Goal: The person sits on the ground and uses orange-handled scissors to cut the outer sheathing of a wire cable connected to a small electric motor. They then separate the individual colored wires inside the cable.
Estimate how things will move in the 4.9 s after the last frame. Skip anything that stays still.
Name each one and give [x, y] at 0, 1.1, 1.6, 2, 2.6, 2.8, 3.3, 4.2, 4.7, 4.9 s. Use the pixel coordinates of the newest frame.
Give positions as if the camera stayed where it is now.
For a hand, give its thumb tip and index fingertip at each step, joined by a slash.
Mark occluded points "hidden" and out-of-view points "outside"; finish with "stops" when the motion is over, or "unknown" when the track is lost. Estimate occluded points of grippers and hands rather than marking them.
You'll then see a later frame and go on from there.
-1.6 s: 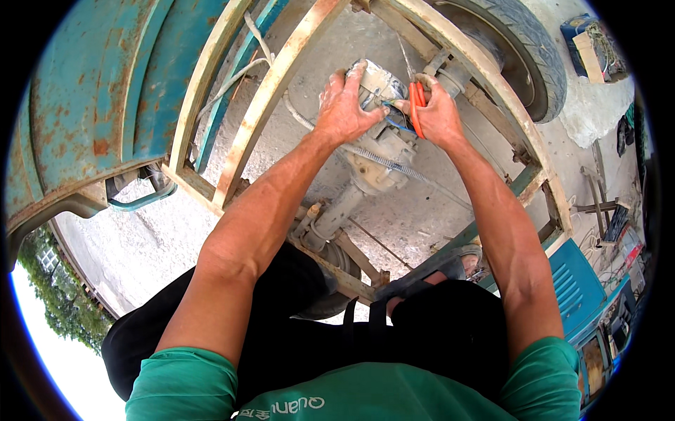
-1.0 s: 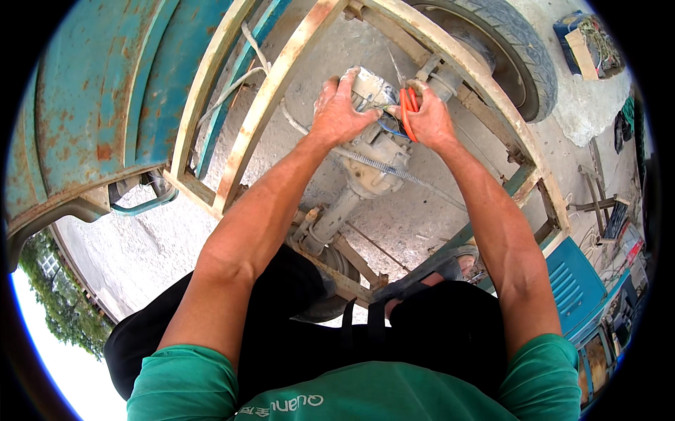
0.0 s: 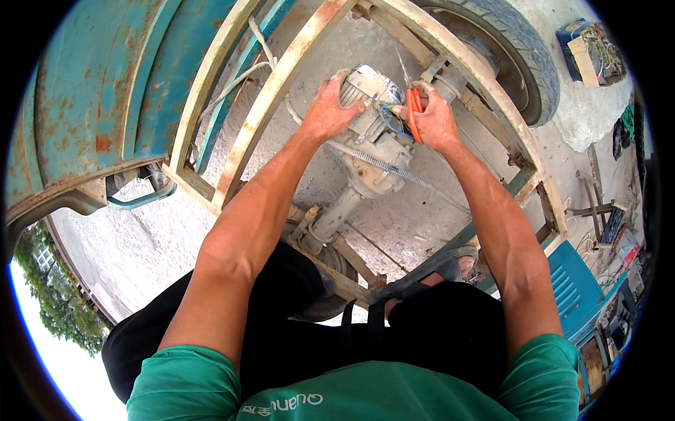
orange-handled scissors: [411, 96] [408, 100] [406, 104] [417, 109] [486, 218] [468, 220] [465, 201] [455, 205] [463, 191] [466, 186]
sheathed cable with colored wires: [400, 126] [400, 130] [401, 136] [410, 139] [420, 147] [420, 147] [412, 142] [411, 145] [408, 152] [416, 150]
left hand: [369, 108]/[343, 70] [352, 64]/[354, 84] [349, 65]/[341, 89] [352, 64]/[340, 88] [344, 65]/[334, 80] [369, 72]/[362, 64] [406, 156]/[399, 138] [411, 144]/[417, 145] [406, 156]/[411, 150] [409, 151]/[413, 149]
right hand: [394, 110]/[417, 85] [394, 112]/[412, 91] [393, 115]/[410, 94] [406, 123]/[417, 97] [474, 225]/[478, 209] [463, 222]/[455, 216] [454, 206]/[455, 197] [442, 216]/[450, 204] [449, 200]/[458, 186] [451, 194]/[460, 182]

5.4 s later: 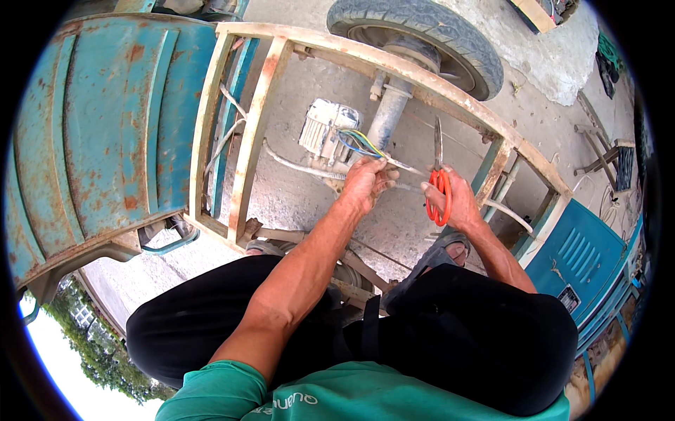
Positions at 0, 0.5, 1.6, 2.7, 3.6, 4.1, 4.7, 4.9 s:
orange-handled scissors: [439, 175] [438, 179] [422, 193] [413, 201] [414, 193] [411, 193] [335, 159] [329, 176]
left hand: [381, 159]/[384, 159] [369, 152]/[369, 154] [363, 148]/[365, 153] [378, 161]/[386, 146] [397, 213]/[402, 187] [416, 212]/[407, 185] [342, 178]/[337, 158] [324, 183]/[323, 169]
right hand: [424, 186]/[435, 174] [425, 191]/[435, 178] [410, 209]/[423, 207] [397, 214]/[409, 200] [399, 215]/[418, 186] [400, 222]/[422, 176] [397, 171]/[402, 150] [387, 169]/[386, 163]

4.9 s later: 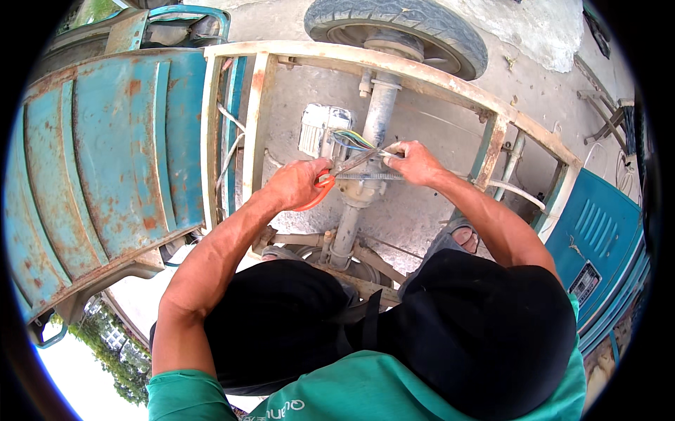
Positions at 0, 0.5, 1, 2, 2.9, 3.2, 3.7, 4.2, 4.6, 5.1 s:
orange-handled scissors: [330, 177] [329, 173] [327, 168] [346, 185] [336, 174] [330, 166] [330, 159] [332, 161] [333, 171] [345, 191]
left hand: [325, 184]/[324, 171] [319, 174]/[327, 158] [319, 171]/[332, 158] [342, 189]/[342, 181] [327, 175]/[336, 161] [320, 164]/[335, 153] [325, 158]/[339, 147] [327, 164]/[338, 153] [325, 173]/[334, 159] [336, 197]/[336, 184]
right hand: [387, 163]/[386, 157] [391, 163]/[391, 154] [404, 170]/[403, 161] [398, 165]/[405, 168] [398, 167]/[404, 166] [398, 170]/[402, 167] [405, 175]/[409, 171] [415, 177]/[417, 169] stops

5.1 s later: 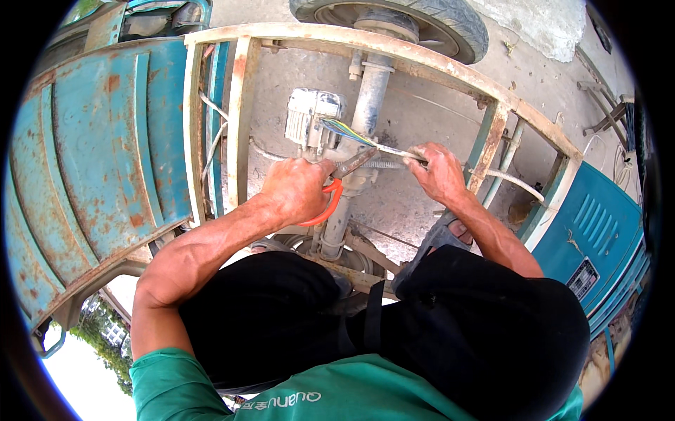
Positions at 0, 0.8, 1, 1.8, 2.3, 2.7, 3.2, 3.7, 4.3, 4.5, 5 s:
orange-handled scissors: [334, 181] [330, 157] [329, 164] [333, 179] [329, 172] [323, 163] [320, 153] [322, 148] [321, 153] stops
left hand: [325, 188]/[325, 174] [342, 170]/[335, 158] [342, 176]/[336, 165] [328, 187]/[329, 167] [319, 176]/[325, 158] [303, 162]/[323, 148] [306, 150]/[324, 139] [302, 143]/[325, 137] [309, 152]/[327, 141] [312, 153]/[330, 141] [314, 156]/[327, 144]
right hand: [409, 162]/[412, 154] [370, 140]/[377, 143] [368, 137]/[374, 144] [373, 126]/[376, 140] [387, 146]/[392, 154] [389, 155]/[392, 150] [397, 159]/[400, 152] [400, 163]/[403, 154] stops

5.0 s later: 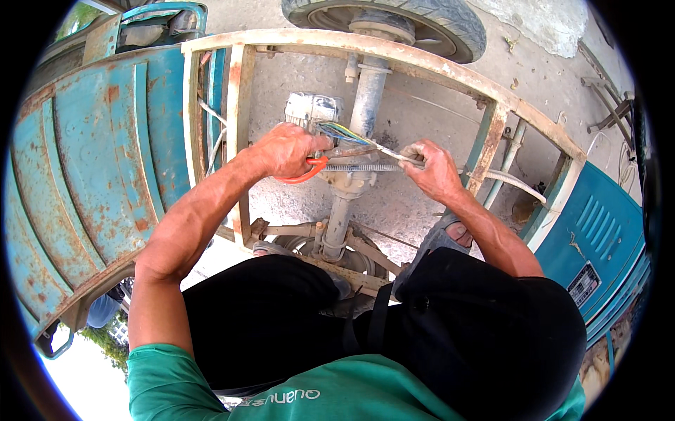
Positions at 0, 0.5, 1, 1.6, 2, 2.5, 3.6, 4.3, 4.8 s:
orange-handled scissors: [323, 159] [330, 176] [322, 158] [330, 153] [329, 167] [227, 105] [226, 73] stops
left hand: [311, 160]/[325, 148] [311, 181]/[318, 168] [327, 178]/[322, 155] [347, 170]/[335, 150] [341, 180]/[324, 158] [241, 115]/[223, 103] [345, 147]/[339, 152] [354, 149]/[353, 142] [372, 183]/[373, 181]
right hand: [404, 164]/[405, 154] [404, 163]/[405, 154] [398, 160]/[402, 151] [368, 132]/[370, 148] [368, 135]/[371, 151] [369, 135]/[374, 148] [365, 140]/[370, 151] [364, 141]/[370, 156] [365, 144]/[372, 158]

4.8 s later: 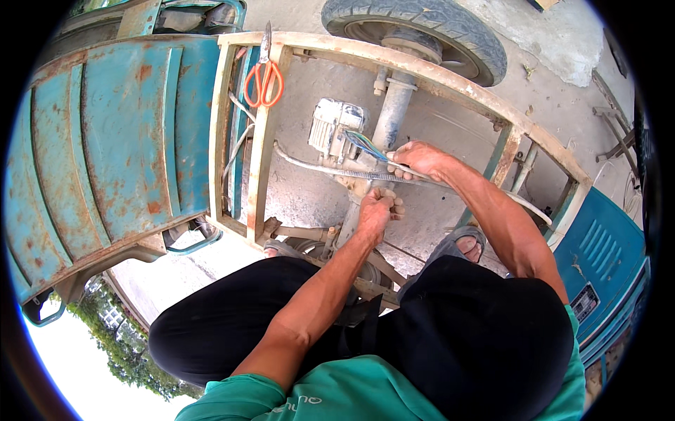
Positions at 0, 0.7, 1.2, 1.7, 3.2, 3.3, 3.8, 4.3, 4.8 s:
sheathed cable with colored wires: [388, 161] [391, 157] [391, 158] [392, 158] [394, 159] [389, 157] [389, 150] [383, 150] [388, 145]
left hand: [389, 192]/[390, 190] [369, 150]/[373, 150] [368, 153]/[372, 153] [377, 162]/[376, 163] [379, 158]/[384, 156] [377, 159]/[382, 157] stops
right hand: [387, 153]/[392, 168] [390, 152]/[395, 167] [390, 153]/[395, 168] [391, 152]/[396, 167] [391, 154]/[397, 162] [390, 159]/[396, 158] [387, 146]/[393, 144] [384, 155]/[388, 149] [387, 143]/[392, 140]

